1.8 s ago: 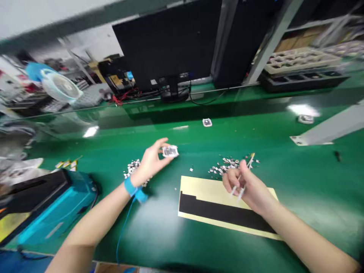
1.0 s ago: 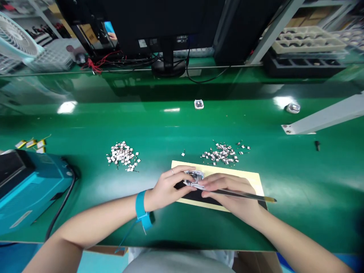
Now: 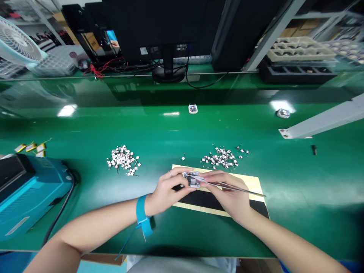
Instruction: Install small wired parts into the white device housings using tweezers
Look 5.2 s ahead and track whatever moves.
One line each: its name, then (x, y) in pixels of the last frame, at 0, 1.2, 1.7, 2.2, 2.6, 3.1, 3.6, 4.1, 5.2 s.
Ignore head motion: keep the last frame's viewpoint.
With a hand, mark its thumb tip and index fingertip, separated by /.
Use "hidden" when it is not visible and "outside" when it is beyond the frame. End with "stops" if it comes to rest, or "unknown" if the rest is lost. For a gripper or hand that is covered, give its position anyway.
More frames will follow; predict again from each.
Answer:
metal tweezers with white tips: (227, 186) (232, 198) (233, 199) (233, 203) (232, 201) (232, 200) (234, 205) (232, 199) (248, 156)
white device housing: (193, 180) (193, 184) (193, 185) (192, 185) (192, 185) (191, 185) (192, 187) (191, 187) (130, 116)
left hand: (193, 189)/(188, 191) (196, 196)/(190, 188) (196, 199)/(189, 188) (196, 200)/(188, 188) (194, 200)/(188, 188) (194, 200)/(188, 190) (195, 203)/(188, 190) (194, 202)/(186, 191) (163, 132)/(165, 124)
right hand: (202, 187)/(205, 182) (204, 199)/(202, 194) (204, 199)/(203, 197) (206, 202)/(204, 200) (205, 200)/(206, 199) (203, 201)/(204, 199) (208, 204)/(206, 205) (205, 202)/(207, 200) (240, 154)/(257, 170)

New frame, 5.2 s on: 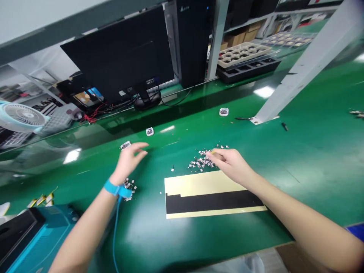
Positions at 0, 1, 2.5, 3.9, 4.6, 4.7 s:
metal tweezers with white tips: (213, 154) (185, 185) (193, 170) (239, 186) (238, 212) (238, 219)
white device housing: (150, 131) (150, 131) (150, 131) (187, 181) (190, 189) (191, 189)
left hand: (147, 153)/(149, 146) (176, 177)/(177, 173) (181, 187)/(181, 186) (185, 193)/(187, 164) (190, 198)/(196, 181) (191, 198)/(194, 197)
right hand: (206, 154)/(224, 163) (181, 193)/(184, 193) (178, 186)/(186, 184) (212, 193)/(209, 189) (219, 208)/(204, 207) (220, 215)/(206, 210)

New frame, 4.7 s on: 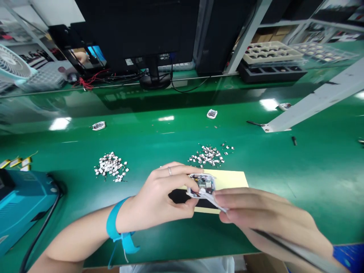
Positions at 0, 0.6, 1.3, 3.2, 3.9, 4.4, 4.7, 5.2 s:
metal tweezers with white tips: (264, 235) (272, 207) (279, 211) (278, 237) (256, 202) (247, 187) (237, 187) (236, 194)
white device housing: (201, 186) (208, 188) (210, 190) (215, 204) (216, 205) (150, 121) (128, 116) (128, 116)
left hand: (196, 195)/(201, 195) (198, 200)/(196, 202) (201, 206)/(198, 203) (206, 222)/(208, 205) (209, 227)/(208, 210) (153, 126)/(153, 124) (138, 132)/(134, 121) (112, 165)/(114, 153)
right hand: (231, 222)/(225, 217) (227, 205)/(240, 195) (230, 222)/(243, 207) (254, 241)/(246, 234) unknown

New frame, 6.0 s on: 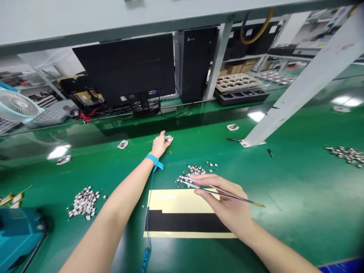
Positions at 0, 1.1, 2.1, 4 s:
metal tweezers with white tips: (222, 193) (243, 220) (250, 227) (247, 248)
white device housing: (168, 140) (187, 195) (193, 209) (189, 215)
left hand: (172, 141)/(167, 132) (187, 211)/(179, 210) (192, 226)/(191, 226) (197, 238)/(188, 215)
right hand: (197, 191)/(196, 186) (212, 218)/(212, 210) (222, 232)/(224, 226) (240, 256)/(228, 251)

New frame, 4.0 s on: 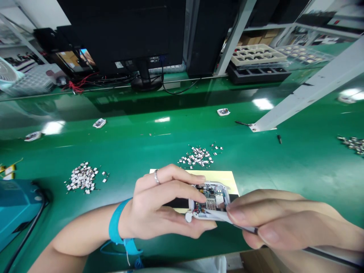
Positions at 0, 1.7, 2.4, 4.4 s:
metal tweezers with white tips: (287, 243) (311, 151) (266, 164) hidden
white device housing: (209, 200) (156, 120) (147, 122) (147, 122)
white device housing: (223, 111) (223, 111) (212, 112) (271, 150)
left hand: (212, 222)/(204, 199) (169, 118)/(165, 122) (213, 114)/(209, 108) (230, 166)/(250, 180)
right hand: (271, 247)/(263, 245) (283, 142)/(285, 141) (246, 155)/(252, 153) unknown

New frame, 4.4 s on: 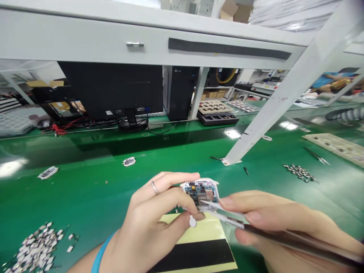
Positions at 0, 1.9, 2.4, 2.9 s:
white device housing: (201, 195) (202, 209) (203, 212) (204, 216)
left hand: (189, 206)/(197, 216) (210, 231)/(201, 210) (209, 232)/(203, 208) (213, 236)/(202, 213)
right hand: (244, 236)/(251, 222) (267, 254)/(250, 251) unknown

